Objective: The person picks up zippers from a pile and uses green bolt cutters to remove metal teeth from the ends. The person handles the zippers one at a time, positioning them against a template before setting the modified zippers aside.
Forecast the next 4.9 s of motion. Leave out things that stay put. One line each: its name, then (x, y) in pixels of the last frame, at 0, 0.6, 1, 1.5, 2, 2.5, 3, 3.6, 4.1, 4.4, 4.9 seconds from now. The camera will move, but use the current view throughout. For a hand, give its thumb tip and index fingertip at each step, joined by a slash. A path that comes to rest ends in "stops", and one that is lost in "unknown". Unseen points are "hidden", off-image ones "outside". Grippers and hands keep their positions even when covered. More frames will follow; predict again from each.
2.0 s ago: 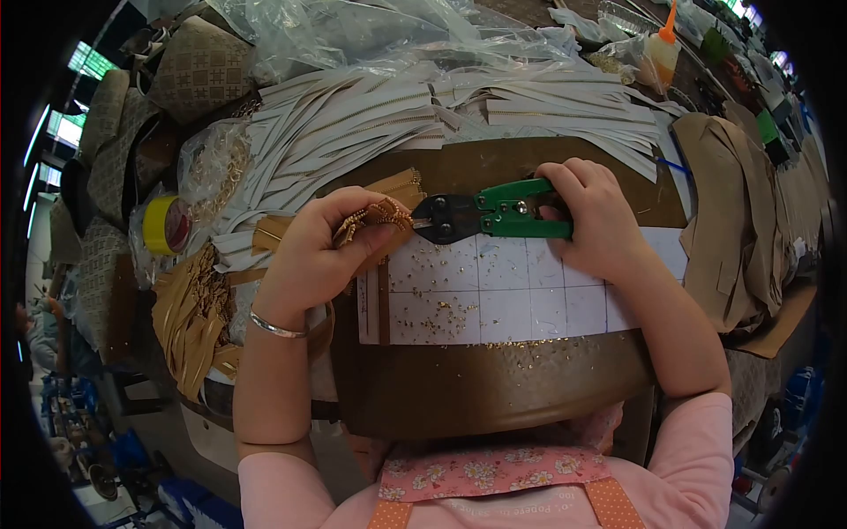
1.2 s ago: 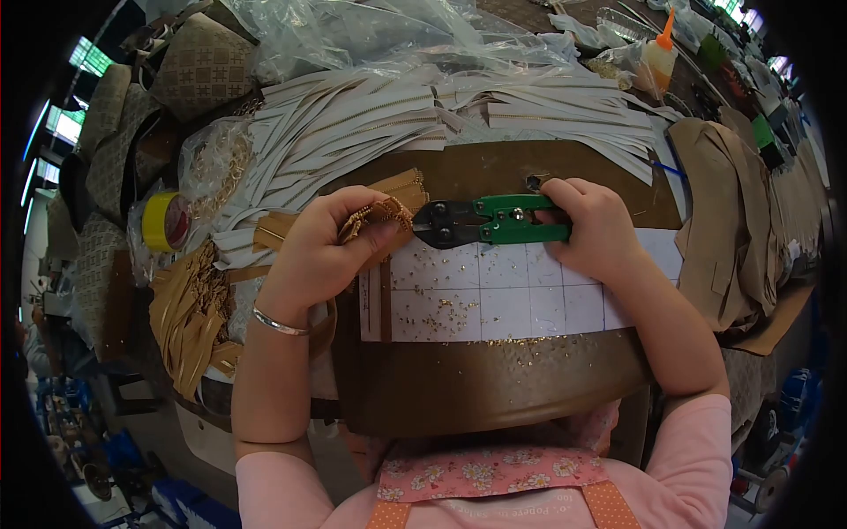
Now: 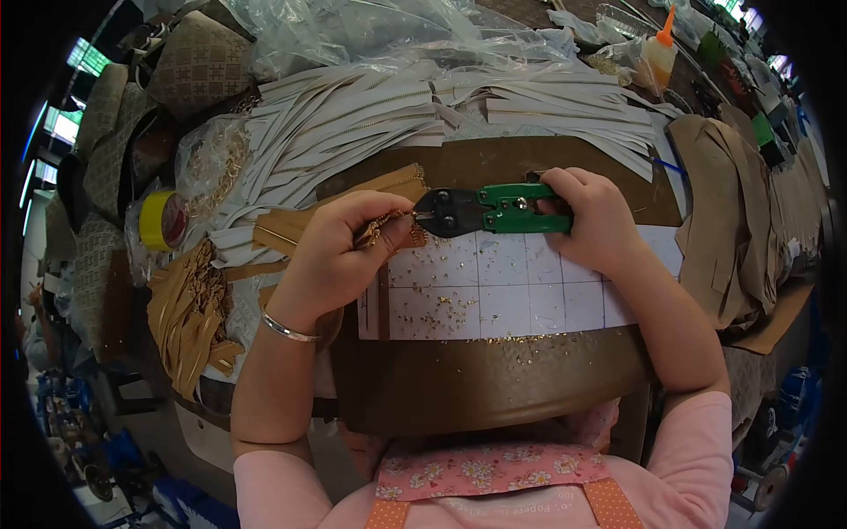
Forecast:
green bolt cutters: (490, 210) (492, 211) (490, 206) (491, 209) (488, 211) (489, 210) (486, 208) (487, 214) (500, 184) (495, 193) (491, 199)
bunch of tan zippers: (379, 230) (382, 214) (375, 213) (373, 217) (370, 222) (374, 221) (375, 217) (373, 218) (381, 221) stops
left hand: (406, 226)/(409, 213) (403, 234)/(399, 198) (398, 227)/(399, 193) (401, 235)/(402, 207) (398, 228)/(399, 214) (402, 224)/(400, 212) (402, 217)/(396, 212) (405, 216)/(398, 214) (406, 222)/(408, 208) (408, 219)/(410, 208) (402, 209)/(403, 200)
right hand: (547, 214)/(546, 189) (548, 209)/(543, 177) (552, 205)/(544, 170) (552, 206)/(544, 170) (550, 206)/(543, 170) (550, 206)/(543, 169) (552, 204)/(543, 162) (549, 209)/(547, 188) (554, 198)/(552, 162) (551, 202)/(546, 162) (550, 206)/(543, 165)

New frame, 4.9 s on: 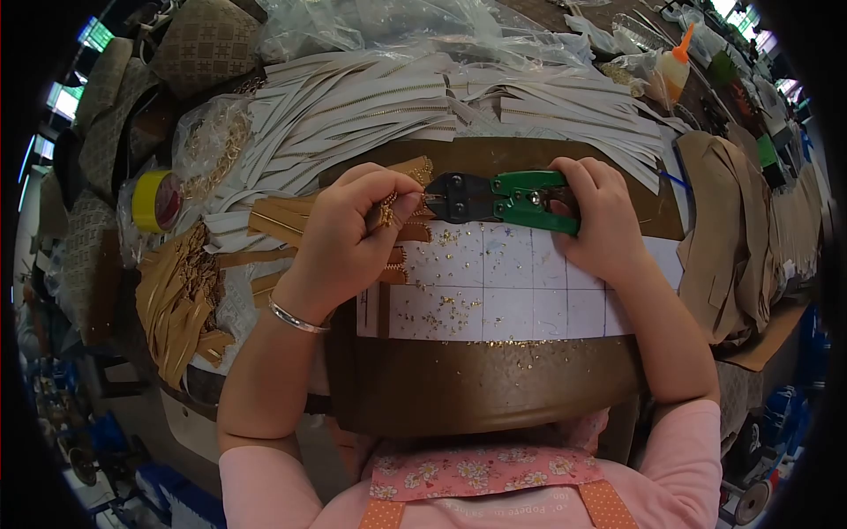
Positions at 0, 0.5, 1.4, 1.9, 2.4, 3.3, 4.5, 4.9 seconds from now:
green bolt cutters: (500, 200) (499, 213) (520, 221) (517, 218) (507, 213) (535, 182) (527, 182) (508, 213)
bunch of tan zippers: (386, 217) (387, 226) (117, 281) (172, 314) (121, 333) hidden hidden hidden
bunch of tan zippers: (291, 217) (291, 217) (291, 217) (291, 217) (291, 217) (291, 217) (359, 199) (365, 208)
left hand: (412, 204)/(414, 194) (391, 217)/(411, 207) unknown
right hand: (559, 211)/(556, 169) (556, 219)/(555, 194) (563, 221)/(553, 190) (567, 221)/(556, 188) (569, 223)/(560, 179) (606, 178)/(592, 130) (584, 196)/(583, 143) (565, 220)/(564, 177)

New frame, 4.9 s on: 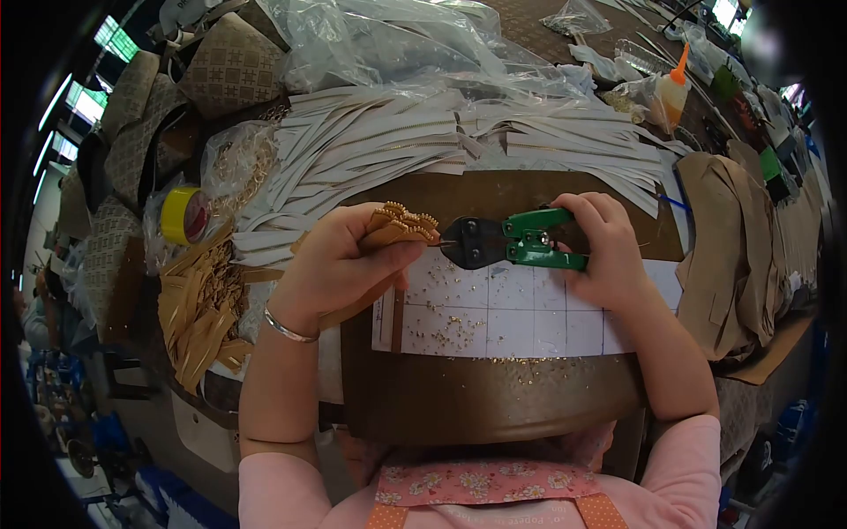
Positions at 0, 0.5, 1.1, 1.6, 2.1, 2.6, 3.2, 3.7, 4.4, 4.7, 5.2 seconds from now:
green bolt cutters: (511, 241) (509, 241) (508, 249) (505, 249) (507, 270) (514, 250) (510, 236) (508, 240) (515, 255) (522, 226) (514, 239)
bunch of tan zippers: (384, 235) (390, 237) (396, 242) (396, 236) (407, 262) (409, 237) (406, 227) (409, 228) (417, 241) (429, 260) (429, 266)
left hand: (420, 249)/(428, 236) (426, 251)/(436, 242) (430, 257)/(430, 253) (429, 250)/(426, 254) (418, 289)/(438, 280) (433, 256)/(446, 242) (437, 243)/(437, 236) (436, 244)/(432, 235) (436, 256)/(448, 254) (435, 238)/(449, 243) (432, 254)/(442, 244)
right hand: (563, 246)/(561, 206) (563, 253)/(558, 209) (565, 250)/(560, 214) (562, 257)/(558, 231) (565, 263)/(553, 233) (571, 251)/(558, 215) (572, 248)/(560, 209) (572, 251)/(559, 210) (569, 248)/(556, 214) (574, 241)/(566, 198) (580, 251)/(561, 204)

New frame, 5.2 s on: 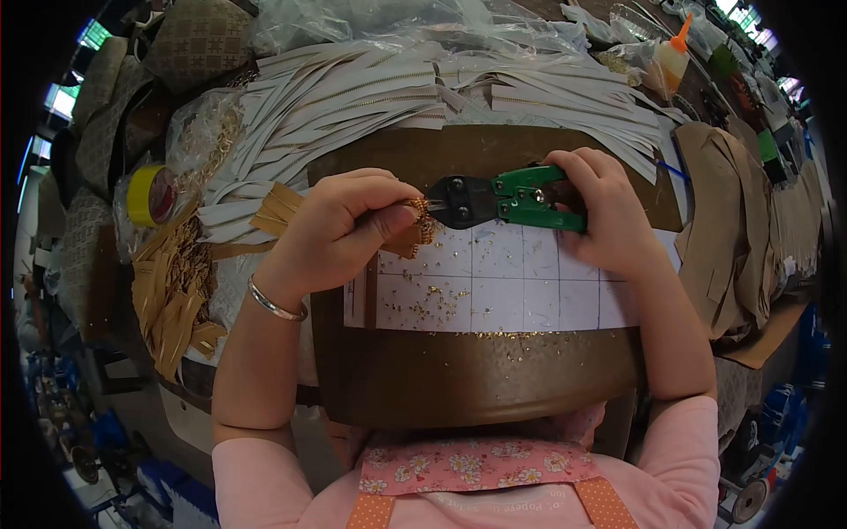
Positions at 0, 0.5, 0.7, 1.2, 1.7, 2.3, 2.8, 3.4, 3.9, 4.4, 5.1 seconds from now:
green bolt cutters: (500, 200) (497, 220) (498, 221) (506, 240) (506, 212) (502, 197) (503, 196) (502, 198) (502, 198) (487, 206) (473, 245)
bunch of tan zippers: (404, 230) (397, 248) (397, 251) (389, 273) (385, 215) (404, 231) (406, 230) (404, 230) (409, 230) (395, 237) (369, 292)
left hand: (407, 216)/(418, 205) (397, 228)/(415, 223) (394, 235)/(416, 231) (391, 260)/(414, 274) (400, 265)/(394, 187) (409, 200)/(416, 190) (410, 200)/(414, 195) (406, 198)/(413, 194) (407, 200)/(412, 196) (404, 212)/(405, 208) (379, 285)/(376, 277)
right hand: (575, 215)/(554, 161) (557, 223)/(547, 191) (558, 221)/(545, 187) (566, 234)/(544, 195) (562, 217)/(549, 172) (563, 213)/(551, 166) (564, 213)/(553, 165) (565, 214)/(552, 166) (566, 213)/(553, 167) (560, 220)/(553, 188) (547, 249)/(541, 220)

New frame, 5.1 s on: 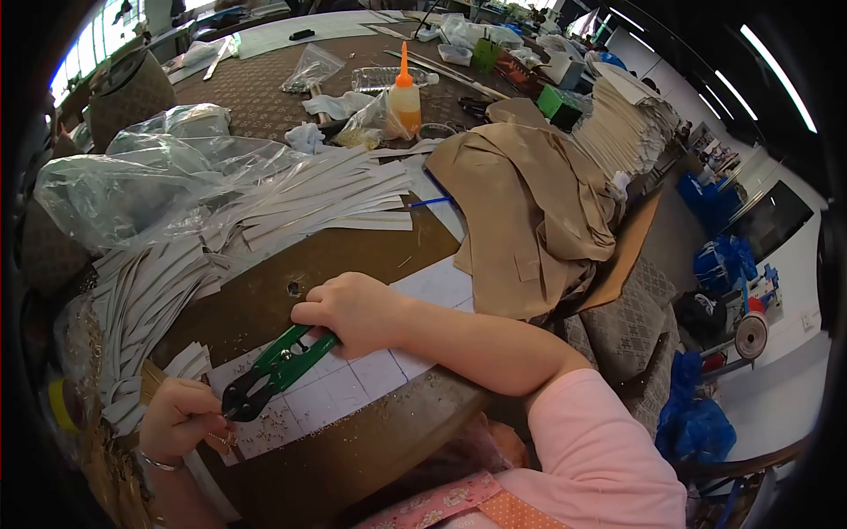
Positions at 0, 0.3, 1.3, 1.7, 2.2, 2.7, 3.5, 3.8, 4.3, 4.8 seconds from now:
green bolt cutters: (273, 370) (282, 372) (278, 330) (278, 330) (278, 339) (280, 341) (279, 327) stops
bunch of tan zippers: (218, 435) (226, 450) (193, 371) (196, 373) (195, 379) (190, 380) (195, 370) (196, 371) (204, 378) (209, 380)
left hand: (222, 428)/(218, 423) (227, 435)/(226, 434) (216, 382)/(207, 369) (222, 387)/(211, 369) (218, 391)/(211, 370) (215, 391)/(207, 373) (207, 381)/(188, 350) (205, 374)/(193, 352) (202, 361)/(204, 358) (204, 360)/(203, 359)
right hand: (332, 343)/(312, 325) (336, 339)/(311, 324) (327, 316)/(295, 287) (331, 311)/(295, 284) (325, 316)/(295, 291) (325, 323)/(306, 302) (327, 313)/(297, 286) stops

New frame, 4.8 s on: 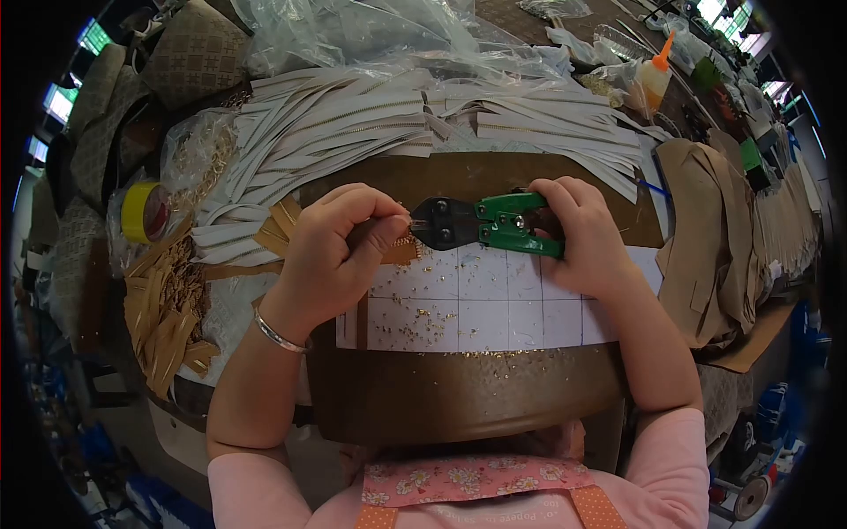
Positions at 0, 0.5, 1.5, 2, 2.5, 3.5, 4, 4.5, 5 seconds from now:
green bolt cutters: (483, 224) (482, 234) (481, 223) (479, 225) (479, 225) (482, 248) (487, 219) stops
bunch of tan zippers: (393, 247) (387, 257) (381, 247) (389, 254) (387, 254) (380, 277) (367, 211) (370, 218) (373, 222)
left hand: (401, 222)/(398, 221) (395, 235)/(393, 234) (385, 238)/(393, 216) (399, 226)/(400, 221) (396, 224)/(389, 226) (390, 248)/(392, 250) (393, 229)/(388, 204) (398, 230)/(398, 217) (391, 230)/(403, 218)
right hand: (550, 239)/(535, 190) (546, 243)/(536, 213) (543, 239)/(535, 194) (543, 242)/(535, 193) (542, 239)/(534, 193) (540, 250)/(529, 218) (546, 241)/(538, 194) stops

